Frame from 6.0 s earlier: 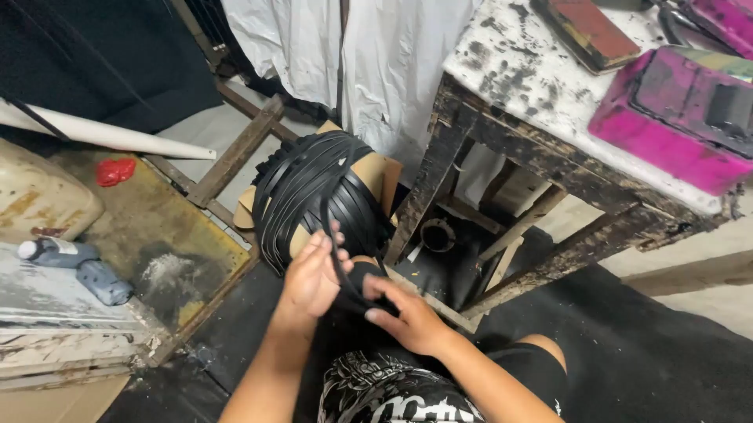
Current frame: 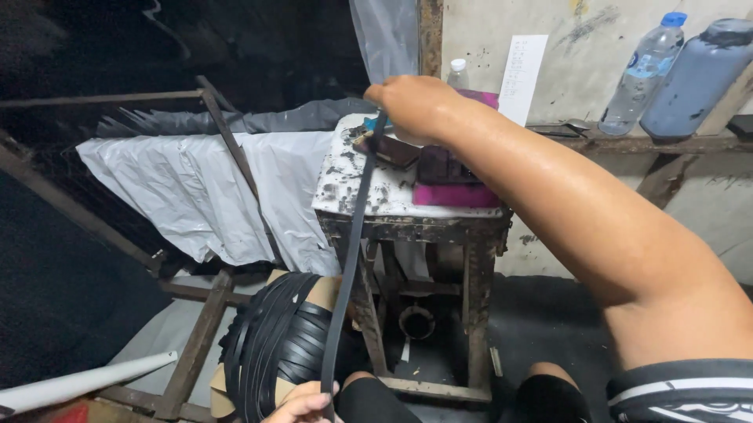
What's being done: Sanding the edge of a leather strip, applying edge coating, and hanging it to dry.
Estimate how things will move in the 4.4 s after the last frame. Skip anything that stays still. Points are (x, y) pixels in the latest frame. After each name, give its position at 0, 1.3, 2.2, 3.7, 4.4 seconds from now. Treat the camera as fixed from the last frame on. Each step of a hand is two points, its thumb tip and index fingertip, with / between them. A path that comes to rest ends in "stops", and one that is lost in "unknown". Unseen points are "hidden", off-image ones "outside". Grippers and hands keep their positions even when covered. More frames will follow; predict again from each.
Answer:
long black leather strip: (352, 256) (358, 237) (366, 238) (377, 232) (373, 224)
reddish-brown sanding block: (391, 150) (446, 274) (399, 389) (403, 401) (399, 375)
left hand: (328, 419)/(327, 394) (362, 413)/(358, 364) outside/(365, 380) (377, 411)/(376, 362) (368, 414)/(372, 365)
right hand: (410, 107)/(373, 101) (490, 271)/(458, 279) (429, 422)/(419, 381) (435, 421)/(420, 392) (429, 388)/(416, 364)

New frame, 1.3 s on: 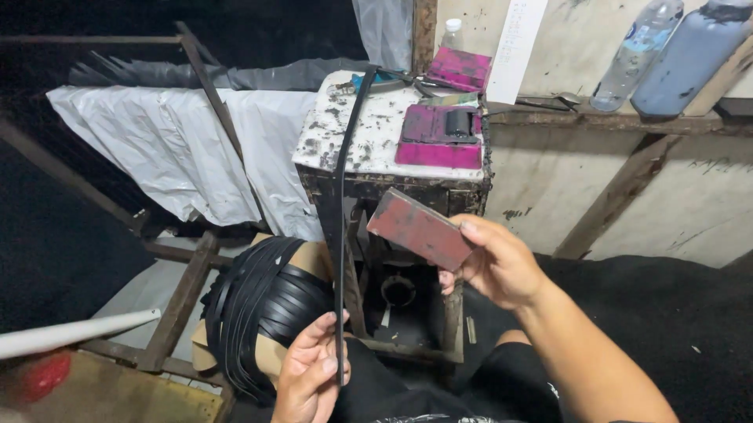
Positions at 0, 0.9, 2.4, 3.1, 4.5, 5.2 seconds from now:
long black leather strip: (339, 194) (346, 193) (359, 189) (355, 182) (354, 205) (354, 216)
reddish-brown sanding block: (421, 229) (368, 333) (372, 346) (370, 322) (384, 256) (374, 281)
left hand: (334, 359)/(334, 316) (337, 372)/(338, 330) (349, 358)/(351, 314) (339, 360)/(346, 317) (335, 360)/(346, 310) (334, 374)/(347, 325)
right hand: (464, 228)/(433, 236) (395, 364)/(388, 327) (401, 365)/(389, 339) (398, 335)/(386, 313) (406, 280)/(403, 255) (400, 303)/(393, 279)

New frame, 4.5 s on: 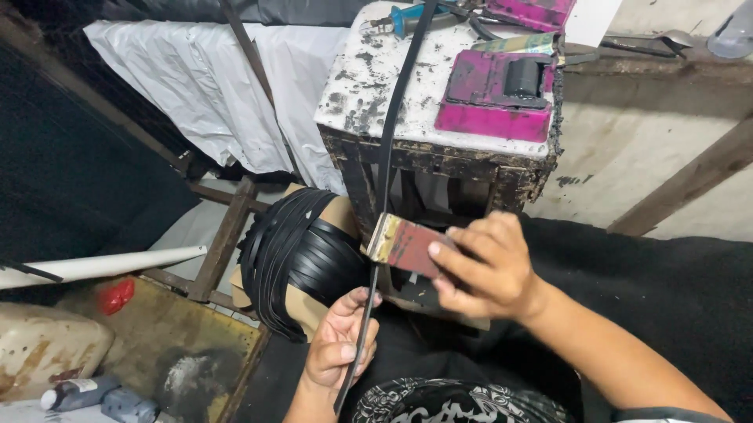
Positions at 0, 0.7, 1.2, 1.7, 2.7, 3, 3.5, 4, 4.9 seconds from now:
long black leather strip: (384, 176) (384, 190) (378, 198) (383, 202) (387, 200) (387, 199) (386, 205) (393, 189) (384, 207)
reddish-brown sanding block: (413, 248) (399, 277) (382, 351) (395, 291) (398, 286) (407, 251) (388, 333) (418, 240) (392, 302)
left hand: (352, 349)/(369, 294) (350, 363)/(368, 309) (357, 348)/(361, 290) (354, 360)/(366, 303) (351, 349)/(369, 312) (357, 344)/(369, 287) (350, 356)/(364, 298) (347, 355)/(368, 309) (352, 352)/(369, 298)
right hand: (437, 276)/(437, 248) (427, 304)/(422, 276) (417, 366)/(401, 339) (424, 318)/(417, 289) (427, 313)/(420, 286) (433, 276)/(427, 252) (420, 353)/(404, 327) (442, 270)/(439, 242) (421, 323)/(410, 293)

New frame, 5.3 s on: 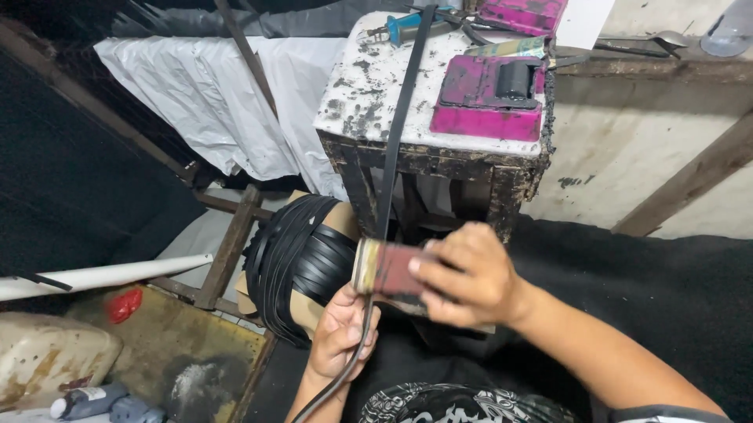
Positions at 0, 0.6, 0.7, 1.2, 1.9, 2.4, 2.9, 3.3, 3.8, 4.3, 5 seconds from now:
long black leather strip: (384, 216) (382, 219) (387, 197) (387, 232) (391, 247) (392, 242) (386, 239) (383, 232) (387, 204) (386, 206) (386, 213)
reddish-brown sanding block: (398, 270) (385, 318) (408, 238) (389, 309) (389, 342) (407, 290) (402, 294) (398, 313) (417, 244) (402, 271) (389, 294)
left hand: (360, 329)/(366, 286) (349, 346)/(366, 286) (354, 349)/(369, 288) (372, 317)/(382, 296) (360, 343)/(378, 291) (374, 345)/(380, 293) (364, 356)/(372, 302) (361, 326)/(373, 306) (364, 335)/(378, 282) (366, 301)/(370, 285) (359, 324)/(373, 266)
right hand: (424, 288)/(417, 266) (417, 339)/(400, 310) (432, 264)/(428, 238) (417, 330)/(406, 303) (417, 357)/(404, 338) (432, 314)/(420, 285) (429, 319)/(419, 291) (429, 334)/(414, 307) (441, 266)/(435, 240) (430, 292)/(421, 266) (419, 318)/(406, 289)

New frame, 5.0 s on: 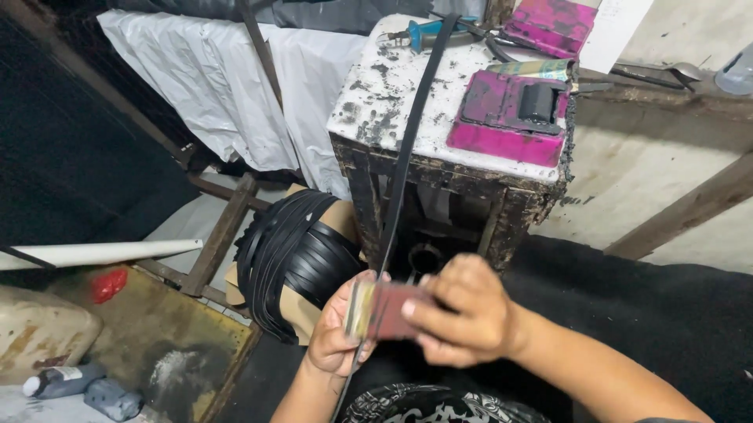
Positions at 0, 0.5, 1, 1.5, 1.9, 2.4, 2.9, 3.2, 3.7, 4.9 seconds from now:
long black leather strip: (392, 223) (393, 201) (387, 227) (393, 200) (384, 225) (388, 223) (387, 226) (389, 225) (388, 229) (384, 242)
reddish-brown sanding block: (392, 310) (421, 245) (394, 328) (416, 245) (398, 298) (403, 280) (402, 297) (409, 281) (406, 292) (397, 318)
left hand: (356, 335)/(373, 276) (351, 347)/(370, 291) (360, 318)/(367, 286) (359, 333)/(370, 283) (357, 332)/(374, 286) (364, 320)/(374, 279) (363, 330)/(377, 279) (361, 333)/(373, 287) (357, 337)/(371, 295) (357, 341)/(372, 281)
right hand: (421, 338)/(410, 307) (446, 275)/(442, 247) (426, 354)/(411, 327) (440, 275)/(437, 246) (427, 326)/(418, 298) (432, 305)/(423, 277) (432, 325)/(420, 295) (438, 312)/(429, 281) (439, 316)/(425, 287) (432, 346)/(414, 314)

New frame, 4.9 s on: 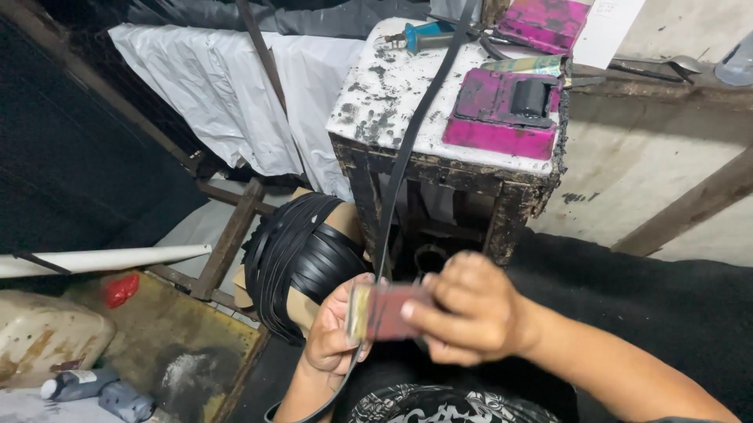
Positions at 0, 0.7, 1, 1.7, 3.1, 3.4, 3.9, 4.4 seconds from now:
long black leather strip: (382, 241) (381, 238) (385, 231) (387, 240) (379, 239) (382, 222) (376, 241) (381, 224)
reddish-brown sanding block: (392, 311) (391, 314) (404, 280) (400, 294) (394, 291) (404, 265) (393, 287) (401, 263)
left hand: (357, 337)/(372, 279) (365, 311)/(371, 295) (364, 327)/(377, 281) (354, 340)/(371, 291) (360, 303)/(367, 282) (360, 318)/(375, 262) (353, 331)/(370, 272) (358, 310)/(365, 275)
right hand: (426, 338)/(409, 307) (422, 338)/(407, 308) (431, 309)/(421, 279) (431, 322)/(417, 291) (424, 315)/(412, 286) (429, 291)/(419, 263) (423, 309)/(411, 281) (426, 288)/(418, 261)

